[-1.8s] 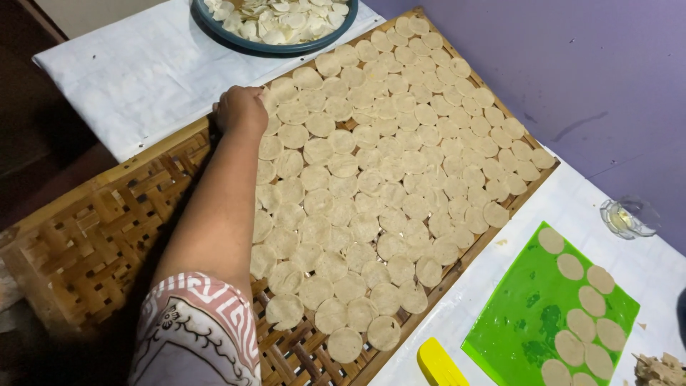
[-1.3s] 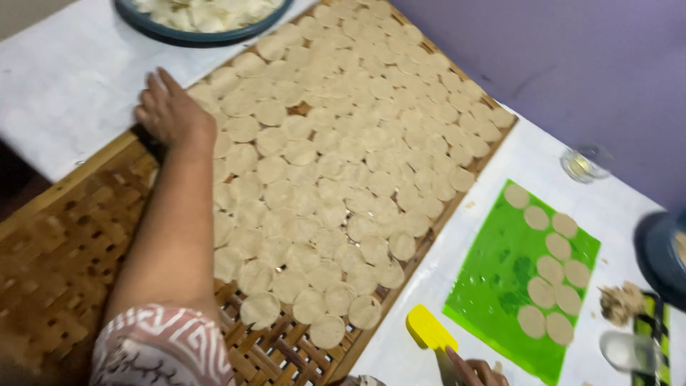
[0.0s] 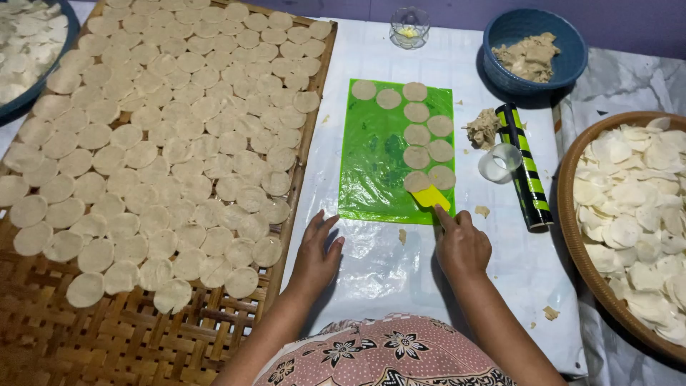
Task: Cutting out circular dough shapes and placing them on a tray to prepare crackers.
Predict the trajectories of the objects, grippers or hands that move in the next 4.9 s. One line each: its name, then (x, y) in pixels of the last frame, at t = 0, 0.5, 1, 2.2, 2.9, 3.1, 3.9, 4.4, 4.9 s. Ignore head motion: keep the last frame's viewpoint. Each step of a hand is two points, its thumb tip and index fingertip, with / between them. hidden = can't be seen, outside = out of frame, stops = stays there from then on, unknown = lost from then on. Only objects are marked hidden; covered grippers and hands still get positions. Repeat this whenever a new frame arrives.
yellow plastic spatula: (438, 206) (355, 235) (353, 224) (454, 207) (389, 224) (343, 252) (300, 250) (358, 217) (430, 197)
round dough disc: (417, 182) (319, 227) (172, 279) (118, 316) stops
round dough disc: (441, 177) (441, 177) (441, 177) (441, 177) (358, 207) (311, 246) (209, 300) (192, 309) (192, 309)
left hand: (342, 238)/(339, 216) (308, 224)/(314, 221) (168, 282)/(170, 275) (261, 248)/(247, 231) (317, 225)/(330, 223) (289, 249)/(298, 244) (194, 308)/(192, 302) (244, 256)/(218, 240) (370, 218)/(362, 192)
right hand: (447, 232)/(437, 209) (386, 254)/(360, 237) (378, 245)/(361, 229) (465, 232)/(455, 213) (414, 248)/(393, 231) (373, 266)/(346, 256) (331, 264)/(311, 255) (384, 241)/(366, 225) (442, 224)/(428, 201)

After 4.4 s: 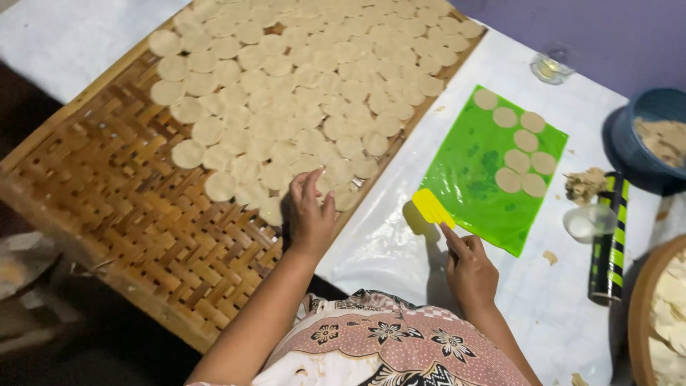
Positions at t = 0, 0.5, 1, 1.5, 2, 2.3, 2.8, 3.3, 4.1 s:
yellow plastic spatula: (441, 218) (513, 235) (515, 217) (434, 217) (357, 207) (346, 208) (430, 202) (534, 243) (502, 221)
round dough disc: (508, 180) (508, 180) (506, 186) (406, 191) (271, 206) (228, 215) (236, 215) stops
round dough disc: (533, 184) (533, 184) (533, 184) (533, 184) (533, 184) (533, 184) (533, 184) (533, 184) (478, 191)
left hand: (333, 197)/(322, 172) (450, 224)/(455, 198) (453, 204)/(450, 195) (392, 184)/(390, 181) (263, 207)/(264, 203) (215, 218)/(211, 212) (325, 185)/(313, 159) (466, 217)/(470, 192) (455, 180)/(459, 193)
right hand: (453, 250)/(444, 228) (513, 266)/(508, 238) (514, 253)/(512, 224) (450, 251)/(433, 224) (384, 232)/(362, 215) (372, 231)/(350, 216) (441, 237)/(431, 211) (533, 271)/(531, 247) (508, 255)/(502, 225)

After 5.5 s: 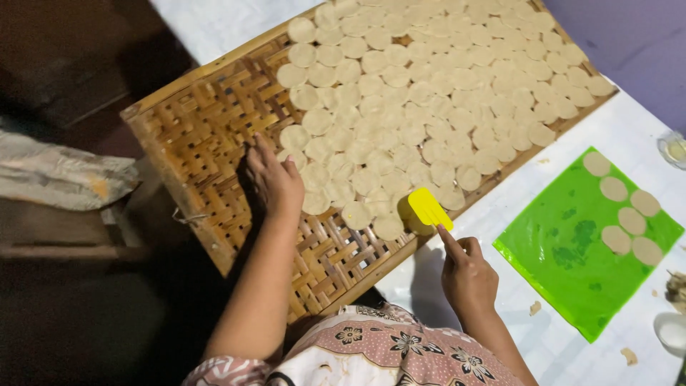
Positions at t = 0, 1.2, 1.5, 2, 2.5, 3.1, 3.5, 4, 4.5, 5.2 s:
yellow plastic spatula: (437, 220) (614, 284) (576, 272) (503, 248) (416, 209) (428, 211) (507, 241) (619, 300) (637, 289) (490, 240)
round dough disc: (616, 239) (622, 253) (566, 235) (472, 205) (304, 188) (294, 184) stops
round dough disc: (646, 251) (646, 251) (646, 251) (646, 251) (646, 251) (646, 251) (646, 251) (646, 251) (643, 256) (446, 212)
left hand: (290, 157)/(259, 135) (551, 256)/(554, 238) (540, 224)/(536, 230) (469, 205)/(466, 199) (301, 189)/(297, 183) (290, 185)/(256, 161) (428, 209)/(422, 170) (538, 282)/(549, 246) (538, 260)/(536, 237) (436, 212)/(434, 204)
right hand: (452, 252)/(440, 230) (597, 314)/(607, 287) (569, 310)/(575, 277) (506, 290)/(501, 259) (433, 242)/(419, 219) (442, 243)/(430, 221) (507, 278)/(505, 251) (608, 325)/(609, 303) (612, 317)/(630, 290) (496, 280)/(490, 249)

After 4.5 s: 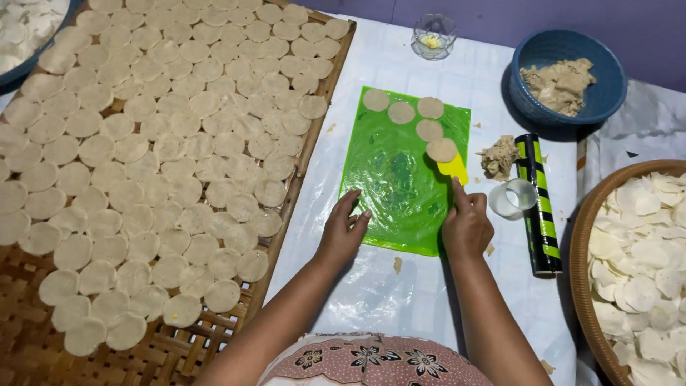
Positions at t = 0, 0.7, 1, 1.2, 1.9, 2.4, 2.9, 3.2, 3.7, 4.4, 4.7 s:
yellow plastic spatula: (457, 175) (328, 226) (316, 225) (320, 221) (418, 191) (452, 155) (370, 199) (315, 220) (265, 243) (280, 230) (351, 186)
round dough disc: (441, 149) (273, 232) (242, 282) (254, 292) (254, 298) stops
round dough disc: (429, 130) (429, 130) (429, 130) (429, 130) (429, 130) (435, 133) (335, 183) (275, 217) (78, 267) (42, 277) (42, 277)
left hand: (369, 217)/(360, 194) (271, 234)/(267, 226) (245, 276)/(240, 263) (257, 286)/(257, 274) (336, 241)/(327, 211) (368, 231)/(363, 204) (319, 186)/(333, 189) (273, 210)/(274, 204) (75, 276)/(65, 266) (64, 271)/(2, 267) (256, 217)/(235, 188)
right hand: (457, 209)/(454, 180) (357, 254)/(332, 234) (345, 250)/(321, 234) (346, 246)/(326, 231) (428, 225)/(418, 199) (457, 178)/(448, 160) (392, 228)/(372, 207) (344, 244)/(320, 229) (293, 260)/(272, 248) (307, 248)/(287, 236) (370, 217)/(354, 196)

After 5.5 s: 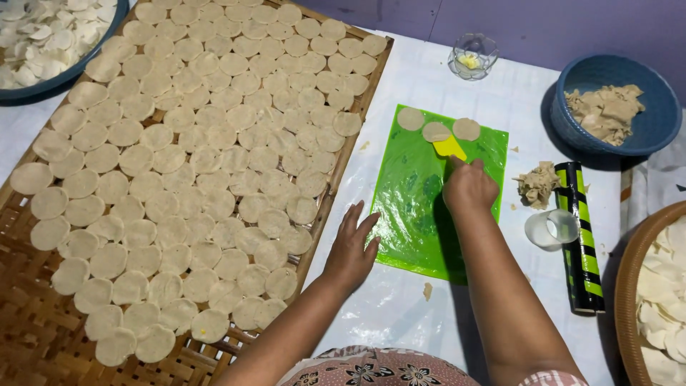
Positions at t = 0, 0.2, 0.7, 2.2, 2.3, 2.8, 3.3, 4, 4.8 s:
yellow plastic spatula: (456, 154) (449, 157) (350, 231) (351, 212) (386, 199) (478, 167) (452, 169) (275, 241) (291, 239)
round dough disc: (436, 132) (432, 133) (307, 225) (38, 271) stops
round dough disc: (466, 130) (466, 130) (466, 130) (466, 130) (466, 130) (466, 130) (430, 143) (191, 256) (35, 311)
left hand: (376, 240)/(378, 213) (372, 226)/(368, 204) (300, 211)/(308, 211) (138, 231)/(93, 226) (209, 222)/(174, 206) (358, 245)/(352, 218) (349, 221)/(349, 207) (186, 255)/(184, 246) (54, 297)/(17, 295)
right hand: (459, 177)/(449, 161) (453, 195)/(448, 168) (378, 258)/(354, 242) (372, 244)/(355, 223) (401, 234)/(388, 209) (480, 189)/(473, 173) (457, 208)/(450, 179) (308, 263)/(283, 248) (320, 259)/(299, 245)

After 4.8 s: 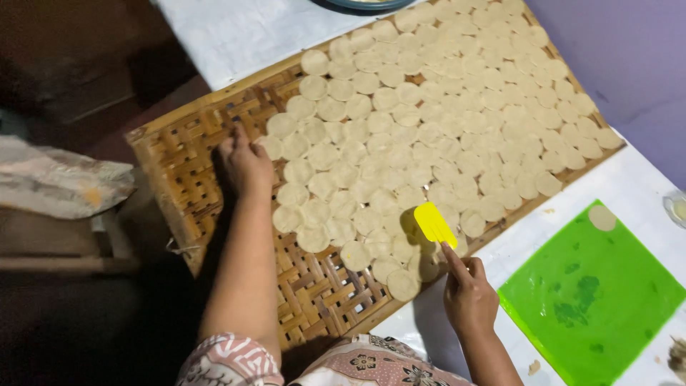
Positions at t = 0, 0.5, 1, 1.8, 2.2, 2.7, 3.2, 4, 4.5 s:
yellow plastic spatula: (443, 237) (571, 268) (596, 255) (480, 239) (434, 227) (436, 237) (482, 249) outside outside
round dough disc: (601, 218) (601, 218) (599, 221) (454, 208) (339, 159) (284, 117) (254, 109) hidden hidden
left hand: (258, 147)/(243, 128) (468, 228)/(476, 192) (521, 271)/(532, 242) (437, 199)/(440, 199) (332, 156)/(333, 148) (271, 108)/(272, 106) (241, 101)/(217, 84) (549, 325)/(552, 288) (555, 325)/(544, 283)
right hand: (455, 271)/(447, 247) (550, 302)/(554, 274) (584, 274)/(572, 258) (489, 275)/(477, 248) (446, 259)/(437, 236) (452, 270)/(441, 247) (489, 290)/(482, 261) outside (671, 351)/outside

